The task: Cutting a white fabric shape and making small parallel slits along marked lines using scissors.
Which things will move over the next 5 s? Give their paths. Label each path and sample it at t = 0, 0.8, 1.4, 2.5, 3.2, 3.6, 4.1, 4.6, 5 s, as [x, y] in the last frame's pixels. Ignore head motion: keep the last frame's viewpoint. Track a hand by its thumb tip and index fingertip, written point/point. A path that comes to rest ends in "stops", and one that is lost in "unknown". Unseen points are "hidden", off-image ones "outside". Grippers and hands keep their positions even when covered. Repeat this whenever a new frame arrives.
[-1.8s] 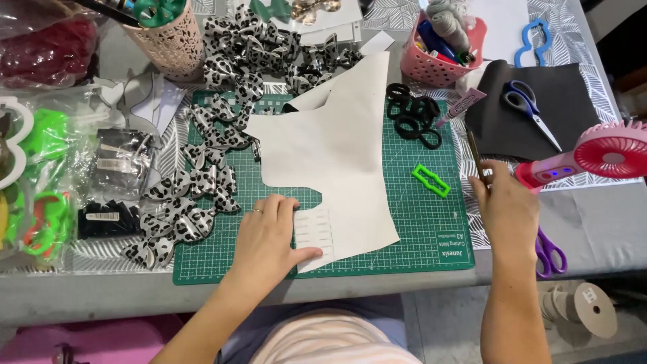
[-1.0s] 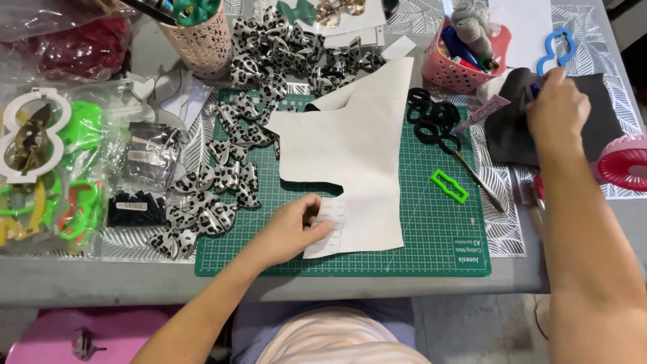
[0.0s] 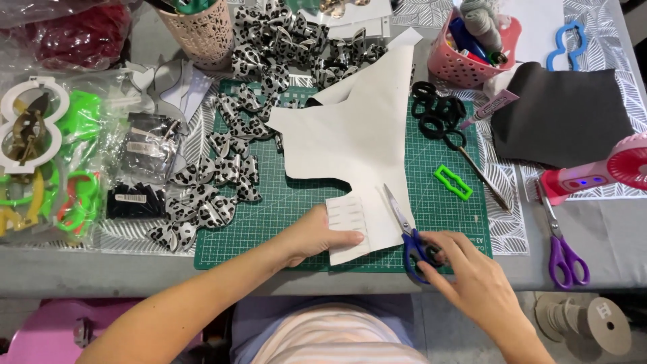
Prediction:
blue-handled scissors: [408, 235] [405, 304] [392, 263] stops
left hand: [360, 241]/[364, 223] [379, 221]/[383, 196] [382, 225]/[383, 206] [384, 228]/[383, 210] [384, 228]/[384, 213] [384, 230]/[382, 216] [384, 234]/[384, 218] [385, 232]/[381, 219] [383, 222]/[375, 214]
right hand: [424, 266]/[424, 236] [409, 331]/[399, 323] [382, 281]/[382, 285] [382, 284]/[382, 287] [382, 285]/[385, 290] [382, 287]/[385, 293] [382, 282]/[385, 290] [383, 287]/[387, 295] [383, 286]/[387, 295]

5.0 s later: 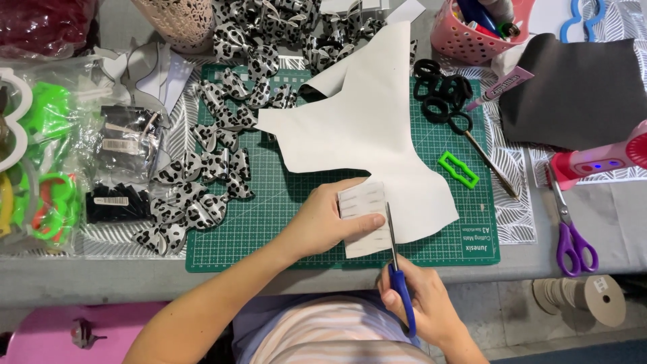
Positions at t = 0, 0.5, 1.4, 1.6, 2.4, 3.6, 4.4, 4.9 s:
blue-handled scissors: [395, 267] [396, 264] [395, 265] [394, 262] [394, 263] [393, 261] [392, 253] [419, 261]
large white-backed leopard fabric sheet: [361, 132] [363, 136] [361, 137] [361, 140] [361, 140] [361, 144] [360, 146] [348, 147]
left hand: [383, 220]/[375, 210] [385, 227]/[384, 198] [379, 214]/[375, 182] [379, 219]/[376, 185] [379, 218]/[377, 186] [377, 214]/[371, 186] [375, 224]/[373, 194] [349, 213]/[354, 215]
right hand: [384, 289]/[389, 294] [384, 284]/[391, 291] [384, 285]/[388, 293] [385, 281]/[387, 288] [383, 284]/[387, 294] [381, 280]/[387, 290] [380, 274]/[390, 281] [429, 288]/[430, 293]

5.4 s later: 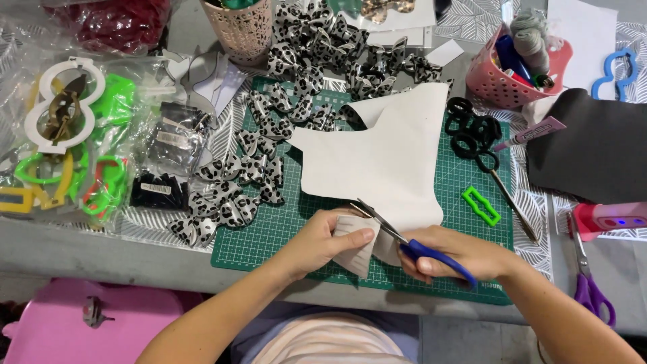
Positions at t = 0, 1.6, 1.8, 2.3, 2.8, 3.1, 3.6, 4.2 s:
blue-handled scissors: [406, 243] hidden outside [450, 162] [474, 161] [463, 166] [423, 226] [416, 232]
large white-backed leopard fabric sheet: [382, 164] outside outside outside stops
small white fabric piece with marked lines: hidden [353, 233] [348, 212] [386, 187] [394, 168] [383, 170] [373, 160] [382, 176]
left hand: [374, 241]/[375, 234] [363, 229]/[361, 234] [362, 208]/[358, 212] [407, 200]/[406, 156] [360, 157]/[413, 157] [427, 188]/[409, 180] [399, 173]/[399, 153] [408, 189]/[408, 170]
right hand: [413, 265]/[415, 273] outside outside [408, 187]/[426, 178] [429, 174]/[449, 174] [417, 178]/[440, 178] [418, 248]/[400, 241] [401, 253]/[395, 246]

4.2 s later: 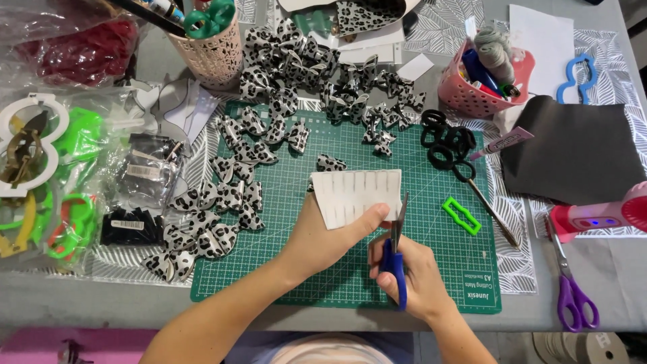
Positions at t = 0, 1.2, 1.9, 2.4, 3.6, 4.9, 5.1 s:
blue-handled scissors: [395, 251] [396, 256] [397, 262] [397, 266] [406, 272] [413, 272] [412, 269]
small white fabric piece with marked lines: [357, 197] [358, 203] [361, 216] [359, 222] [366, 234] [372, 242] [373, 242]
left hand: [383, 209]/[383, 188] [386, 216]/[387, 199] [388, 224]/[388, 218] [389, 229]/[386, 231] [397, 242]/[393, 250] [400, 252]/[397, 259] [400, 252]/[396, 257]
right hand: [381, 275]/[377, 265] [376, 282]/[381, 273] [378, 286]/[380, 275] [377, 290]/[380, 280] [387, 298]/[387, 286] [394, 296]/[393, 290] [392, 293]/[393, 294]

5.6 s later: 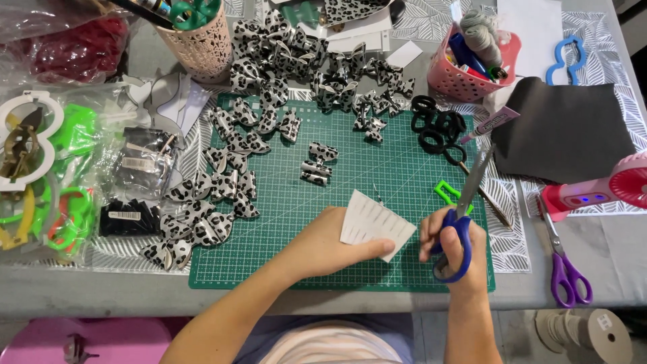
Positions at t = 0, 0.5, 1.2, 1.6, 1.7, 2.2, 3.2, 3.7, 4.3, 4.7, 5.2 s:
blue-handled scissors: [460, 214] [427, 229] [437, 209] [427, 231] [407, 249] [394, 261] [396, 264] [398, 267] [403, 267] stops
small white fabric piece with marked lines: [376, 225] [377, 214] [359, 211] [353, 199] [350, 197] [359, 208] [360, 214] [362, 215] [366, 222] [366, 222] [369, 227]
left hand: [397, 243]/[363, 250] [379, 219]/[376, 215] [387, 242]/[385, 212] [378, 205]/[370, 201] [372, 206]/[372, 194] [381, 215]/[377, 217] [384, 222]/[385, 215] [388, 223]/[388, 214] [394, 226]/[392, 235] [393, 228]/[390, 229] [395, 228]/[387, 247]
right hand: [445, 226]/[429, 233] [391, 238]/[409, 239] [392, 219]/[410, 225] [409, 253]/[396, 246] [400, 275]/[382, 262] [379, 284]/[374, 274] [379, 287]/[381, 282] [378, 289]/[385, 284] [385, 289]/[386, 280] [383, 290]/[387, 284] [388, 288]/[388, 278]

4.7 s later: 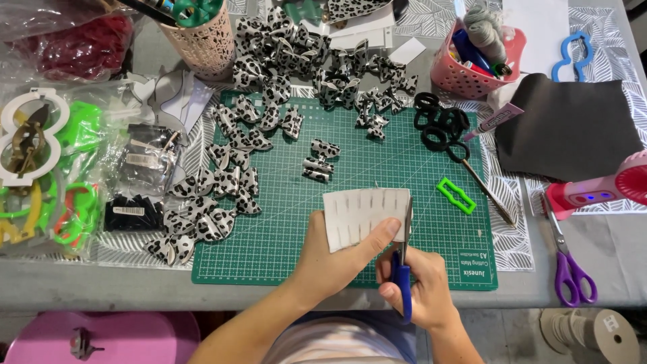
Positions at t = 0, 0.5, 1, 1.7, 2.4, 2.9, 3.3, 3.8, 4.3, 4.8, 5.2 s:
blue-handled scissors: [402, 263] [404, 260] [405, 262] [408, 259] [411, 256] [410, 244] [425, 220] [423, 223] [392, 259] stops
small white fabric piece with marked lines: [366, 217] [368, 223] [368, 224] [372, 229] [374, 230] [370, 219] [361, 207] [366, 201] [365, 204] [365, 207] [367, 210]
left hand: [393, 223]/[390, 225] [394, 223]/[386, 243] [396, 225]/[387, 249] [397, 230]/[392, 246] [398, 233]/[394, 243] [392, 223]/[390, 230] [391, 205]/[375, 219] [378, 210]/[374, 213] [378, 213]/[375, 222] [379, 218]/[372, 232] [382, 219]/[371, 239]
right hand: [382, 286]/[387, 280] [387, 284]/[387, 274] [384, 286]/[389, 280] [388, 281]/[393, 278] [391, 278]/[395, 276] [402, 262]/[398, 274] [403, 229]/[397, 231] [399, 241]/[400, 241] [375, 282]/[376, 275] [374, 281]/[377, 276] [375, 285]/[381, 281]

